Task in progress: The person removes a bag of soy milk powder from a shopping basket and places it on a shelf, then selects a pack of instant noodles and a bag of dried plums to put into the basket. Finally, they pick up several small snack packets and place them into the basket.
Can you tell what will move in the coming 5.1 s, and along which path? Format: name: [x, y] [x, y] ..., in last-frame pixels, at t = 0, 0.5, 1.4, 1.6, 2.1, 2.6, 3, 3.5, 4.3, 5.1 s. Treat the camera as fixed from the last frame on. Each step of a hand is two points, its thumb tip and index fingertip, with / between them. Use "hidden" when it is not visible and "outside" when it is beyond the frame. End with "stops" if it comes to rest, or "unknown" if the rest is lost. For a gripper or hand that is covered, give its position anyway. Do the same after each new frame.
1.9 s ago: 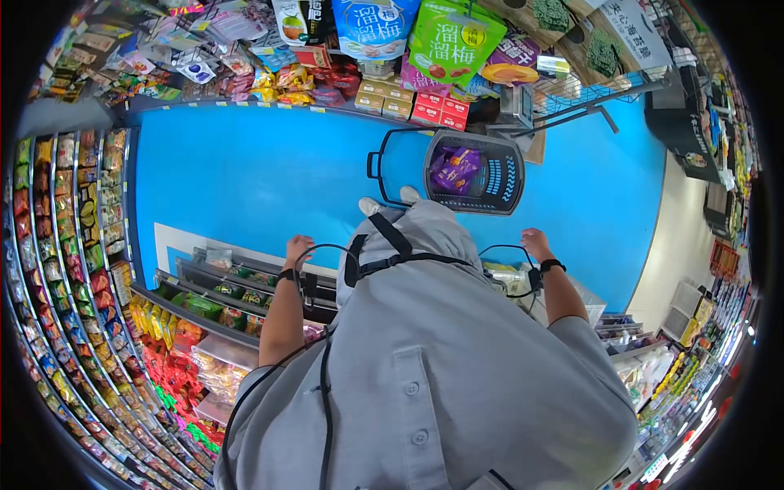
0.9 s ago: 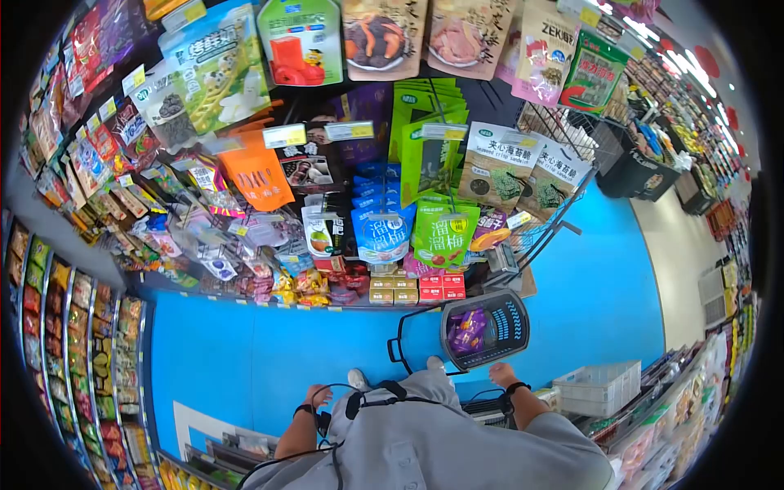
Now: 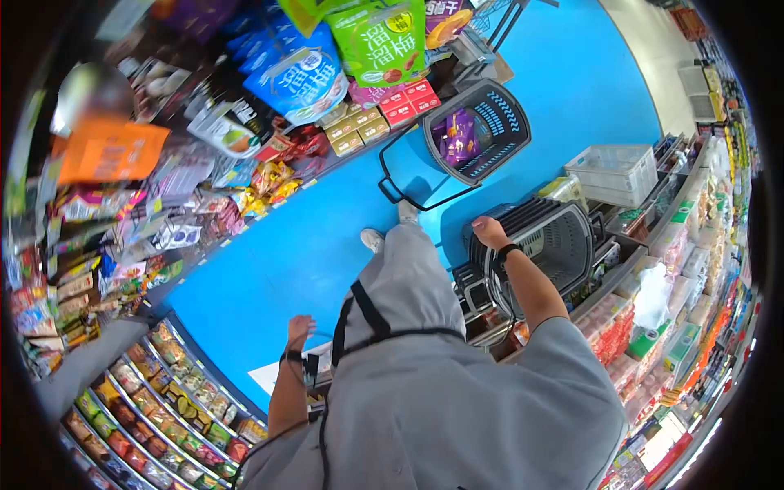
gray shopping basket: [477, 131] [477, 131] [411, 175] [393, 185] stops
purple dried plum bag: hidden hidden [381, 187] [381, 187] [358, 193] [360, 195] [345, 204] [264, 311] [214, 267] [232, 276]
left hand: [308, 316]/[310, 319] [310, 338]/[310, 342] [273, 313]/[274, 318] [292, 283]/[291, 288] [339, 222]/[340, 223] [342, 239]/[343, 240] [325, 232]/[319, 202] [243, 313]/[249, 294] [193, 281]/[210, 261] [188, 313]/[191, 272]
right hand: [476, 225]/[474, 223] [439, 168]/[448, 153] [375, 213]/[378, 210] [352, 227]/[355, 224] [356, 200]/[365, 204] [363, 203]/[363, 204] [358, 232]/[363, 230] [290, 260]/[275, 272] [275, 293]/[262, 260] [294, 291]/[271, 254]

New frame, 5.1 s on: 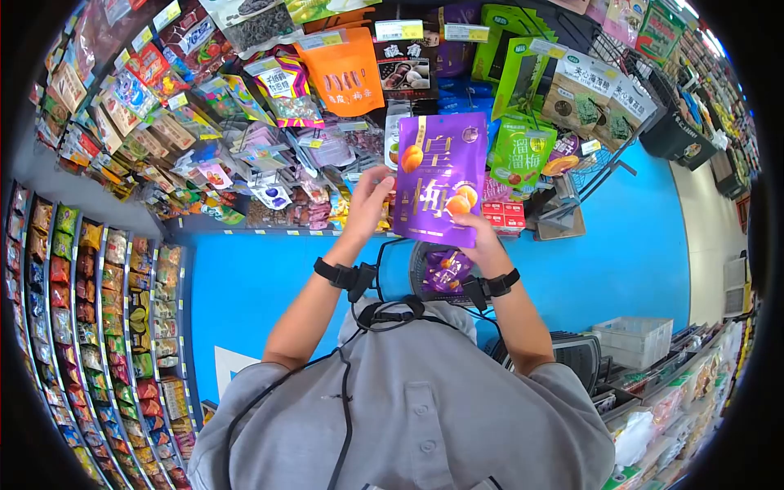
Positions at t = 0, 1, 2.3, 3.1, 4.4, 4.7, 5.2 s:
purple dried plum bag: [439, 179] [462, 135] [474, 81] [471, 85] [482, 88] [483, 85] [474, 77]
left hand: [390, 176]/[393, 167] [442, 167]/[438, 155] [442, 99]/[434, 93] [440, 104]/[432, 97] [431, 98]/[423, 85] [430, 97]/[422, 84] [428, 88]/[424, 79]
right hand: [455, 216]/[447, 196] [486, 153]/[489, 142] [494, 93]/[497, 89] [492, 97]/[498, 93] [484, 86]/[497, 83] stops

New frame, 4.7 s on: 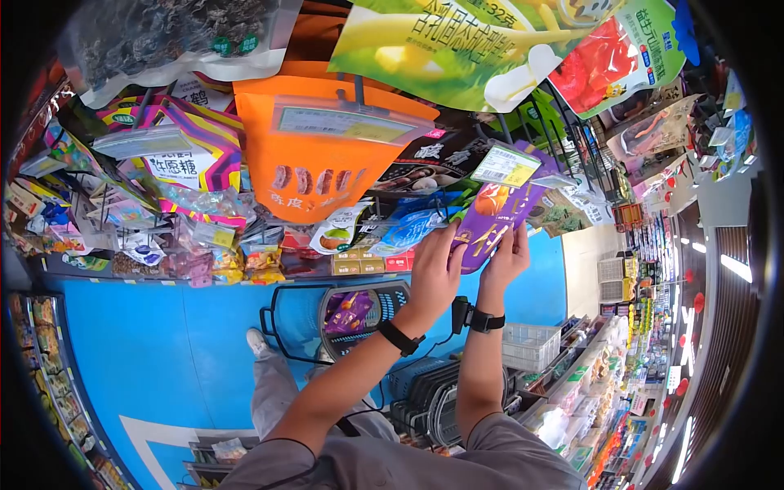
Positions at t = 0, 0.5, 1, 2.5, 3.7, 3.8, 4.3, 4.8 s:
purple dried plum bag: [500, 208] [487, 187] [474, 174] [476, 104] hidden hidden hidden [468, 157]
purple dried plum bag: hidden hidden hidden hidden [363, 309] [358, 309] [365, 311] [426, 318]
left hand: [463, 246]/[456, 222] [454, 221]/[449, 203] [454, 215]/[453, 191] [477, 214]/[498, 168] [356, 308]/[352, 309] [350, 305]/[347, 304] [360, 317]/[359, 316] [434, 339]/[429, 336]
right hand: [511, 226]/[516, 216] [502, 208]/[506, 203] [501, 197]/[500, 191] [469, 136]/[505, 113] [376, 320]/[371, 321] [372, 316]/[368, 318] [359, 323]/[362, 316] [415, 341]/[419, 334]

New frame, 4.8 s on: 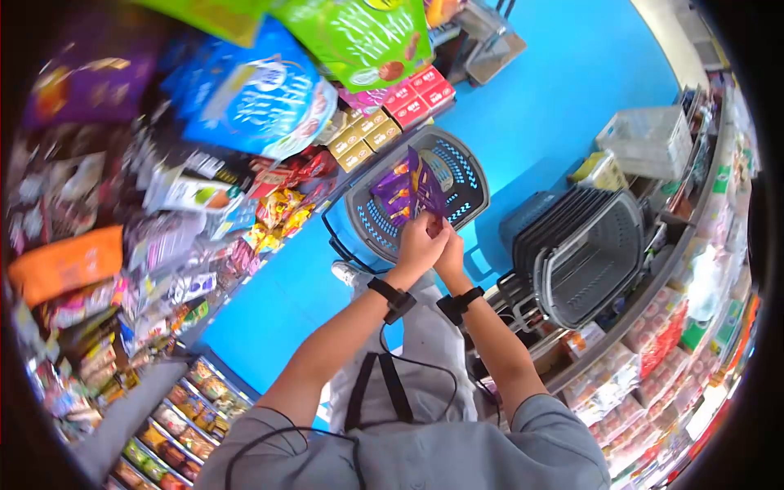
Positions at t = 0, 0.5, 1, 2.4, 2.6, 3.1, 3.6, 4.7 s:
purple dried plum bag: [425, 187] [338, 325] [208, 333] [109, 108] [95, 114] [90, 103] [106, 125] hidden
left hand: [444, 223]/[438, 217] [250, 397]/[263, 331] [231, 390]/[203, 347] [97, 241]/[96, 226] [85, 232]/[80, 218] [77, 225]/[71, 209] [75, 184]/[70, 173] [88, 184]/[60, 167]
right hand: [430, 230]/[435, 214] [392, 384]/[373, 335] [261, 402]/[243, 358] [135, 161]/[127, 108] [105, 159]/[98, 98] [99, 143]/[98, 84] [96, 121]/[105, 49] [49, 120]/[76, 38]

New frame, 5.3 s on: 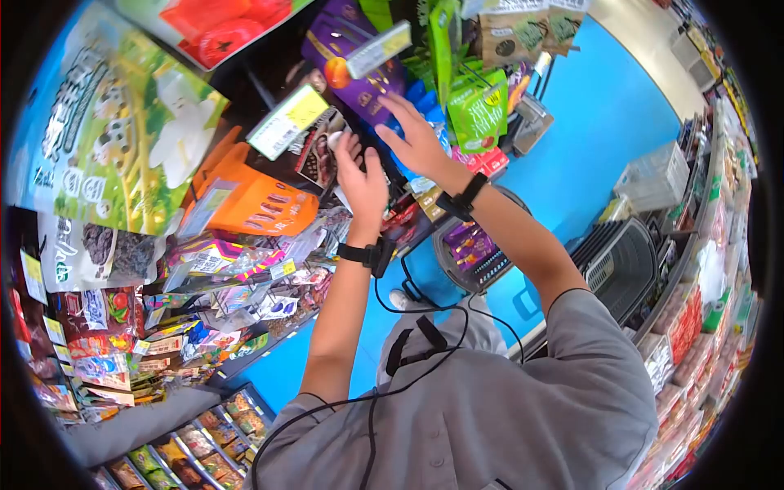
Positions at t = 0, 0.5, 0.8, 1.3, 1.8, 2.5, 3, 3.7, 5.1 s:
purple dried plum bag: hidden [476, 242] [476, 242] [473, 239] [478, 230] [506, 232] [477, 238] [469, 221] [396, 101]
left hand: [370, 149]/[349, 133] [450, 232]/[452, 231] [466, 250]/[466, 253] [464, 239]/[465, 243] [459, 236]/[466, 247] [494, 249]/[496, 237] [452, 268]/[454, 244] [464, 233]/[464, 207] [376, 149]/[366, 141]
right hand: [382, 130]/[386, 100] [509, 248]/[504, 251] [499, 240]/[495, 244] [477, 222]/[482, 220] [485, 240]/[487, 238] [546, 251]/[555, 236] [504, 255]/[495, 239] [471, 263]/[471, 207] [423, 113]/[418, 101]

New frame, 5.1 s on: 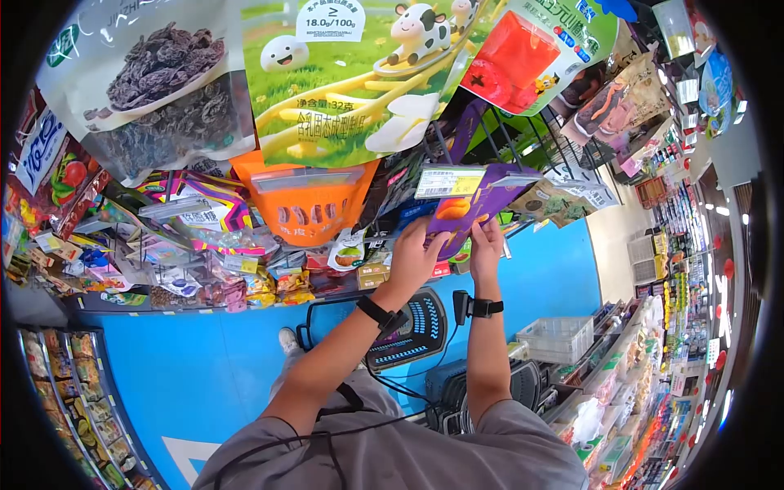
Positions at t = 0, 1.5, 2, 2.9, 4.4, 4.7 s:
purple dried plum bag: [478, 208] [482, 211] [472, 163] [457, 153] hidden hidden
left hand: [445, 234]/[439, 221] [462, 243]/[455, 234] [450, 201]/[440, 196] [453, 229]/[452, 198] [383, 323]/[377, 326] [377, 332]/[373, 334]
right hand: [475, 224]/[477, 213] [486, 235]/[504, 214] [477, 197]/[489, 184] [433, 188]/[471, 171] [412, 331]/[408, 329] [387, 332]/[389, 331]

